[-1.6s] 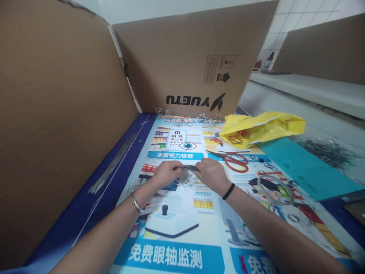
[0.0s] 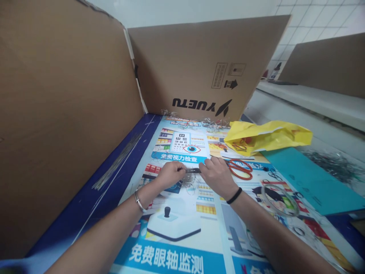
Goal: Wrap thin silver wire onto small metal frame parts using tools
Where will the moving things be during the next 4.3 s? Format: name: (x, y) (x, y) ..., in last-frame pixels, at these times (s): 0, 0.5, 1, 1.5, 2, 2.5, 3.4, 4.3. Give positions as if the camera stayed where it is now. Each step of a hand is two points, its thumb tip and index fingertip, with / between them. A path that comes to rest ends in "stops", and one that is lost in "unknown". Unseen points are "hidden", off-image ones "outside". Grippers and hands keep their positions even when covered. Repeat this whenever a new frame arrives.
right hand: (202, 169)/(203, 170) (199, 173)/(203, 174) (199, 175)/(205, 175) stops

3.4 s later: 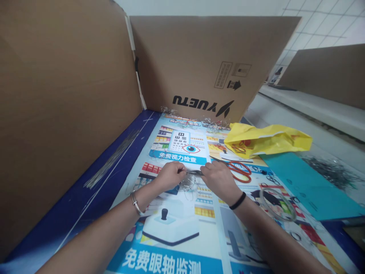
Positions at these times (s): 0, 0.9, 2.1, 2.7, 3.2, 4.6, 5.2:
left hand: (183, 172)/(185, 177) (183, 170)/(185, 173) (182, 169)/(185, 173) (191, 172)/(187, 175) (189, 172)/(187, 175) (182, 170)/(181, 174) (183, 170)/(182, 175)
right hand: (203, 175)/(205, 175) (203, 174)/(206, 176) (199, 174)/(204, 178) (198, 181)/(207, 184) (199, 178)/(207, 183) (209, 164)/(208, 166) (206, 167)/(206, 169)

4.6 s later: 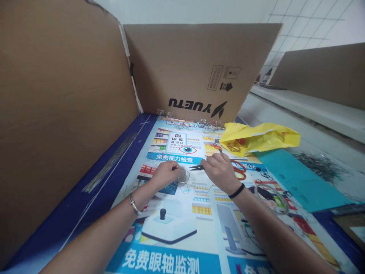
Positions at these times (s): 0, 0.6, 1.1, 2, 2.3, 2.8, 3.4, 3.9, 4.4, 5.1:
yellow-handled needle-nose pliers: (202, 167) (201, 169) (201, 169) (195, 175) (197, 171) (197, 172) (196, 172) (196, 174) stops
left hand: (179, 170)/(179, 175) (180, 171)/(179, 176) (182, 172)/(187, 165) (178, 161)/(180, 164) (180, 164)/(181, 168) (181, 165)/(181, 170) (185, 165)/(188, 167) (182, 168)/(183, 172) (185, 171)/(188, 174) (181, 169)/(183, 173)
right hand: (205, 163)/(204, 165) (202, 166)/(203, 168) (203, 169)/(202, 170) (186, 176)/(192, 180) (191, 173)/(195, 176) (191, 173)/(190, 174) (190, 174)/(191, 174) (191, 176)/(194, 180) stops

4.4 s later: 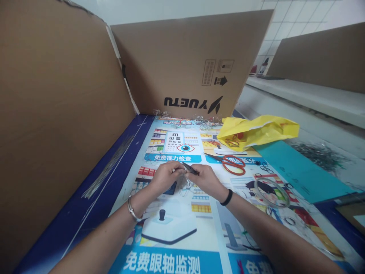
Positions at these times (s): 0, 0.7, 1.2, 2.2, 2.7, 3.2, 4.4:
yellow-handled needle-nose pliers: (194, 172) (195, 174) (195, 172) (197, 170) (202, 159) (205, 157) (188, 193)
small silver wire frame piece: (185, 178) (184, 178) (185, 178) (184, 177) (181, 174) (178, 172) (181, 171)
left hand: (183, 170)/(186, 173) (179, 169)/(181, 172) (178, 171)/(182, 172) (179, 171)/(182, 169) (173, 166)/(178, 163) stops
right hand: (188, 175)/(194, 179) (189, 174)/(192, 178) (188, 173)/(187, 174) (190, 171)/(192, 175) (193, 159)/(191, 158) (201, 144)/(195, 153) (184, 190)/(176, 197)

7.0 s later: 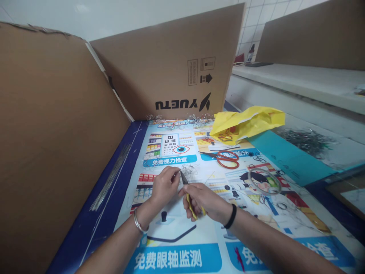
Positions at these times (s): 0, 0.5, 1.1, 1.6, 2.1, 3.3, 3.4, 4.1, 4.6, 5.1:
yellow-handled needle-nose pliers: (189, 193) (190, 192) (190, 191) (190, 192) (190, 193) (191, 191) (191, 191) (192, 194) (195, 191) (195, 189)
right hand: (185, 187)/(179, 194) (185, 186)/(181, 194) (186, 188)/(181, 194) (186, 189)/(181, 194) (186, 188)/(180, 196) (188, 184)/(182, 194) (188, 184)/(181, 194) (188, 188)/(184, 202) (190, 190)/(191, 201) (192, 188)/(191, 197)

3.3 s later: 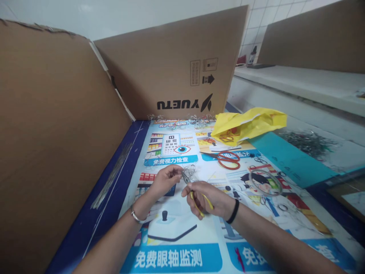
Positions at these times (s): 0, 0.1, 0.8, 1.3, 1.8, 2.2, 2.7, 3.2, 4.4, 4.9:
yellow-handled needle-nose pliers: (192, 191) (192, 191) (193, 193) (196, 191) (197, 189) (200, 185) (203, 181) (202, 180) (200, 178) (199, 176)
left hand: (182, 176)/(183, 171) (182, 176)/(183, 171) (180, 175)/(182, 173) (180, 174)/(181, 173) (181, 175)/(178, 168) (186, 178)/(183, 179) (185, 177)/(184, 180) (183, 176)/(185, 177) (183, 178)/(182, 171) (181, 176)/(184, 173)
right hand: (189, 184)/(183, 194) (189, 184)/(183, 194) (189, 188)/(185, 201) (192, 189)/(192, 201) (193, 188)/(192, 197) (196, 187)/(200, 194) (200, 181)/(207, 190) (201, 180)/(205, 184) (199, 178)/(203, 181) (197, 177)/(202, 179)

